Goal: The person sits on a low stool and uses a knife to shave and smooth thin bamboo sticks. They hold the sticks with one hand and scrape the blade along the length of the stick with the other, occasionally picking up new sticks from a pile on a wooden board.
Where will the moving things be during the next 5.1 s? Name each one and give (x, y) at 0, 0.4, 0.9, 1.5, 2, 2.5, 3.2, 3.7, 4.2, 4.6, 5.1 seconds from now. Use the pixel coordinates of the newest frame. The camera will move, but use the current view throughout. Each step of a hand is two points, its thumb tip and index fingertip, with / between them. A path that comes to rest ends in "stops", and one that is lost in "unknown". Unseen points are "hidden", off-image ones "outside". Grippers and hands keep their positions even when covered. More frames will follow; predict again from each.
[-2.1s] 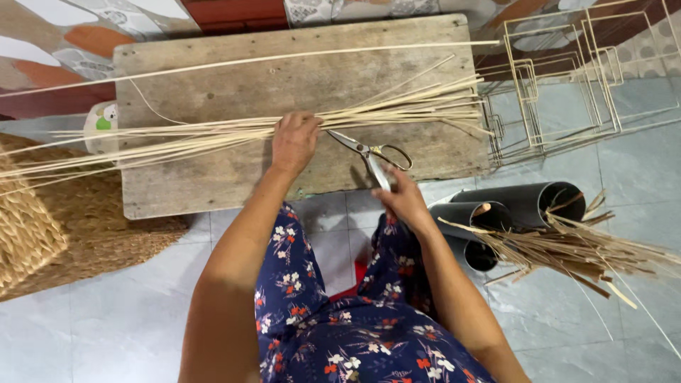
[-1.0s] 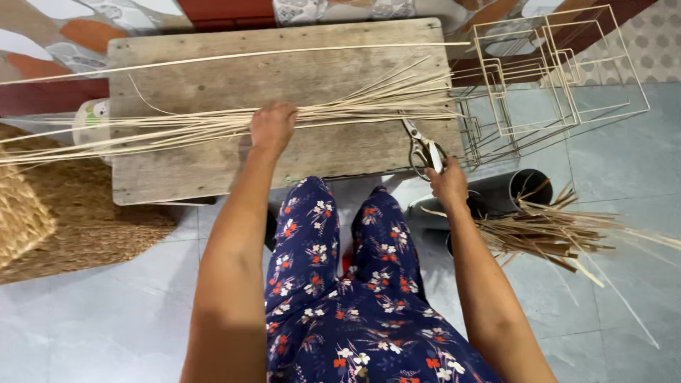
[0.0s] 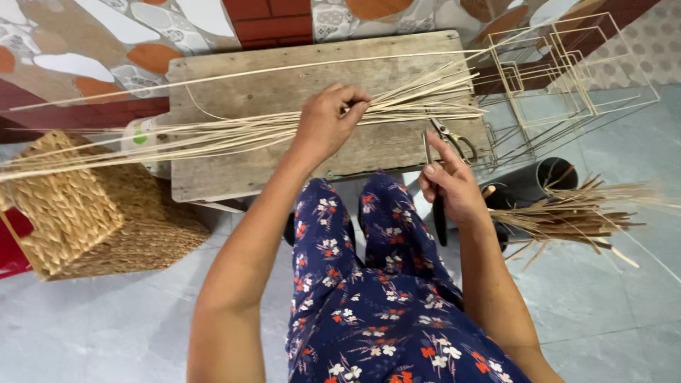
black-handled knife: (434, 185) (468, 179) (455, 191) (464, 182) (429, 192) (463, 179) (519, 184) (494, 206) (562, 193) (510, 210) (405, 204)
long bamboo strip: (346, 110) (380, 156) (393, 178) (351, 202) (351, 207) (303, 233) (247, 235) (380, 182) (331, 148) (309, 135) (375, 179)
left hand: (365, 105)/(366, 99) (386, 158)/(387, 147) (392, 184)/(390, 175) (315, 219)/(318, 209) (354, 209)/(359, 201) (299, 240)/(305, 230) (255, 236)/(258, 220) (379, 187)/(379, 180) (305, 157)/(303, 147) (303, 140)/(299, 135) (378, 183)/(373, 173)
right hand: (429, 166)/(427, 137) (472, 153)/(461, 110) (447, 182)/(440, 154) (453, 169)/(442, 152) (418, 184)/(406, 168) (453, 159)/(442, 144) (522, 143)/(514, 123) (500, 172)/(482, 148) (588, 161)/(575, 154) (521, 172)/(498, 143) (393, 195)/(377, 164)

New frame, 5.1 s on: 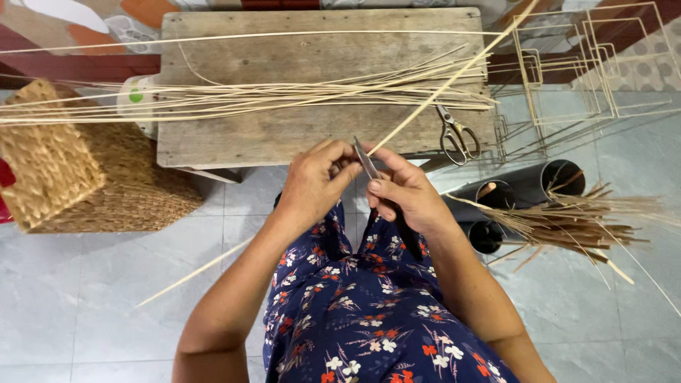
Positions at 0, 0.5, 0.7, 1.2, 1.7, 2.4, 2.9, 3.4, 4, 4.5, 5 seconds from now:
black-handled knife: (385, 194) (395, 191) (424, 186) (415, 197) (398, 195) (460, 161) (460, 162) (523, 136) (566, 125) (410, 177) (398, 190)
long bamboo strip: (356, 164) (359, 177) (353, 183) (371, 170) (373, 169) (380, 162) (381, 160) (373, 161) (374, 162) (373, 149) (388, 152)
left hand: (359, 168)/(354, 157) (328, 202)/(330, 196) (308, 214)/(310, 208) (317, 206)/(320, 199) (346, 190)/(349, 187) (335, 189)/(339, 185) (325, 193)/(330, 189) (291, 203)/(295, 197) (280, 205)/(285, 199) (361, 163)/(366, 155) (360, 173)/(359, 172)
right hand: (373, 183)/(361, 148) (386, 187)/(374, 161) (410, 167)/(404, 145) (400, 187)/(388, 152) (385, 190)/(373, 159) (450, 139)/(443, 117) (450, 143)/(444, 122) (515, 109)/(509, 89) (565, 87)/(561, 73) (398, 166)/(387, 135) (383, 181)/(373, 154)

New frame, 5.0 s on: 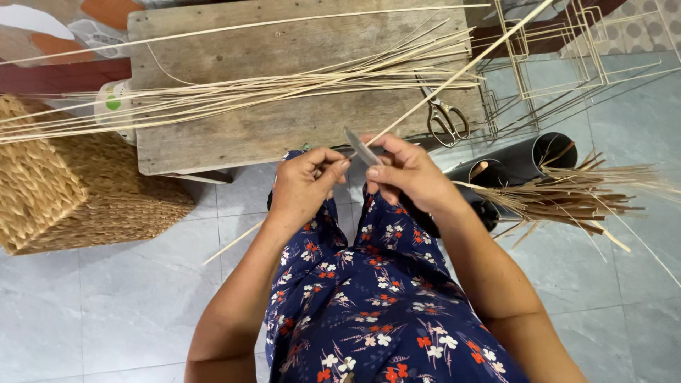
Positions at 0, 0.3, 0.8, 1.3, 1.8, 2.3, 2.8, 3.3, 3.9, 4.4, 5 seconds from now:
black-handled knife: (386, 179) (411, 164) (414, 165) (427, 132) (421, 130) (439, 137) (413, 162) (426, 178) (413, 178) (410, 177) (403, 179)
long bamboo strip: (372, 140) (369, 144) (344, 131) (393, 128) (387, 122) (367, 128) (330, 152) (209, 35) (251, 41) (273, 33) (267, 25)
left hand: (346, 164)/(345, 163) (333, 172)/(335, 171) (333, 149)/(341, 137) (357, 169)/(362, 160) (325, 192)/(330, 177) (187, 174)/(191, 167) (245, 169)/(253, 162) (124, 37)/(134, 31) (148, 24)/(152, 24) (133, 22)/(132, 32) (333, 104)/(332, 81)
right hand: (370, 171)/(358, 144) (394, 150)/(386, 131) (399, 154)/(387, 122) (415, 100)/(410, 108) (417, 93)/(409, 99) (444, 103)/(437, 103) (408, 127)/(398, 128) (432, 142)/(424, 136) (405, 152)/(393, 150) (404, 151)/(391, 150) (397, 153)/(383, 151)

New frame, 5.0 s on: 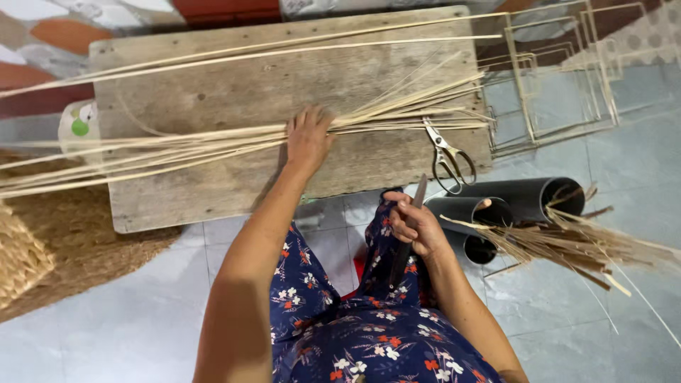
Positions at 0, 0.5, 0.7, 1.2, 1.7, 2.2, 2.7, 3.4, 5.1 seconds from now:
black-handled knife: (409, 229) (462, 211) (469, 182) (474, 182) (474, 198) (494, 220) (550, 176) (565, 182) (519, 175)
metal scissors: (444, 150) (444, 150) (444, 150) (445, 151) (449, 154) (476, 171) (556, 119) (541, 112) (541, 112)
thin bamboo sliver: hidden hidden hidden hidden (334, 146) (328, 136) (333, 131) hidden (429, 141)
left hand: (333, 137)/(333, 114) (323, 134)/(326, 124) (324, 136)/(324, 124) (322, 135)/(322, 126) (321, 131)/(321, 121) (314, 128)/(314, 118) (315, 128)/(313, 121) (332, 132)/(333, 125) (13, 106)/outside
right hand: (402, 201)/(388, 196) (454, 176)/(455, 169) (459, 171)/(472, 160) (459, 169)/(477, 162) (464, 166)/(472, 168) (510, 192)/(508, 190) (567, 148)/(580, 157) (577, 153)/(589, 145) (560, 132)/(549, 133)

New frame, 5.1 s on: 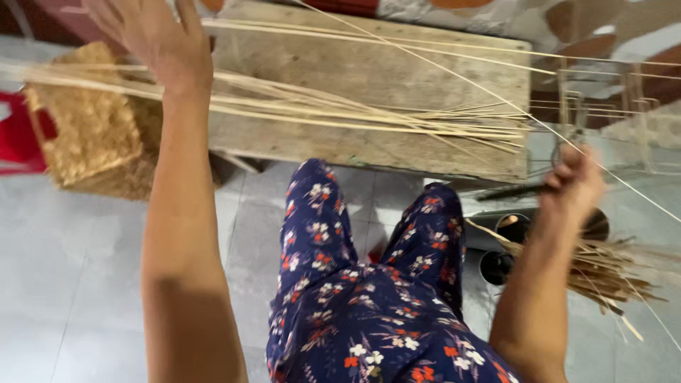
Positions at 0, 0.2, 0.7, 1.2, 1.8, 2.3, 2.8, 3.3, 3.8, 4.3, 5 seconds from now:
black-handled knife: (548, 187) (498, 137) (466, 96) (450, 150) (463, 167) (453, 211) (474, 214) (453, 218) (436, 222) (497, 204) (541, 204)
thin bamboo sliver: (490, 94) (479, 58) (388, 30) (397, 47) stops
wide flat bamboo strip: hidden hidden (301, 118) (309, 125) (303, 134) (322, 123) (336, 165) (320, 208) (356, 202) (321, 212) (310, 209)
left hand: (194, 3)/outside (277, 65)/(270, 34) (344, 133)/(349, 125) (353, 130)/(356, 118) (354, 134)/(354, 123) (366, 120)/(368, 112) (352, 161)/(357, 155) (329, 203)/(339, 199) (364, 199)/(369, 193) (325, 214)/(330, 205) (309, 209)/(314, 200)
right hand: (592, 152)/(582, 152) (531, 97)/(520, 97) (475, 57)/(465, 62) (436, 148)/(447, 141) (449, 161)/(450, 158) (456, 175)/(429, 180) (474, 193)/(473, 156) (447, 197)/(444, 166) (430, 203)/(424, 179) (493, 187)/(488, 168) (546, 176)/(537, 159)

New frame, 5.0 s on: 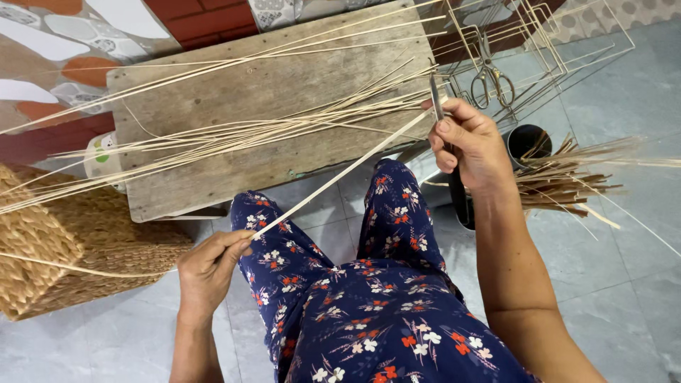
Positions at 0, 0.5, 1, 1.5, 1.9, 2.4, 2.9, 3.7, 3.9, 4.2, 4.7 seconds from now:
black-handled knife: (449, 149) (422, 190) (355, 207) (388, 184) (425, 165) (436, 184) (440, 172) (390, 182) (412, 167) (450, 153) (388, 177)
wide flat bamboo strip: (239, 245) (249, 224) (278, 216) (264, 227) (249, 236) (261, 208) (286, 181) (294, 205) (289, 207) (287, 208) (311, 169)
left hand: (248, 242)/(249, 232) (263, 215)/(264, 206) (296, 205)/(297, 198) (283, 216)/(285, 209) (265, 226)/(267, 217) (287, 195)/(288, 189) (272, 189)/(270, 182) (283, 211)/(283, 207) (274, 217)/(274, 213) (260, 225)/(260, 220) (304, 176)/(303, 167)
right hand: (440, 122)/(429, 109) (408, 163)/(394, 132) (338, 197)/(325, 179) (375, 168)/(363, 155) (416, 139)/(406, 128) (426, 155)/(416, 129) (431, 138)/(423, 111) (378, 161)/(369, 148) (402, 143)/(393, 130) (444, 122)/(436, 108) (380, 148)/(370, 127)

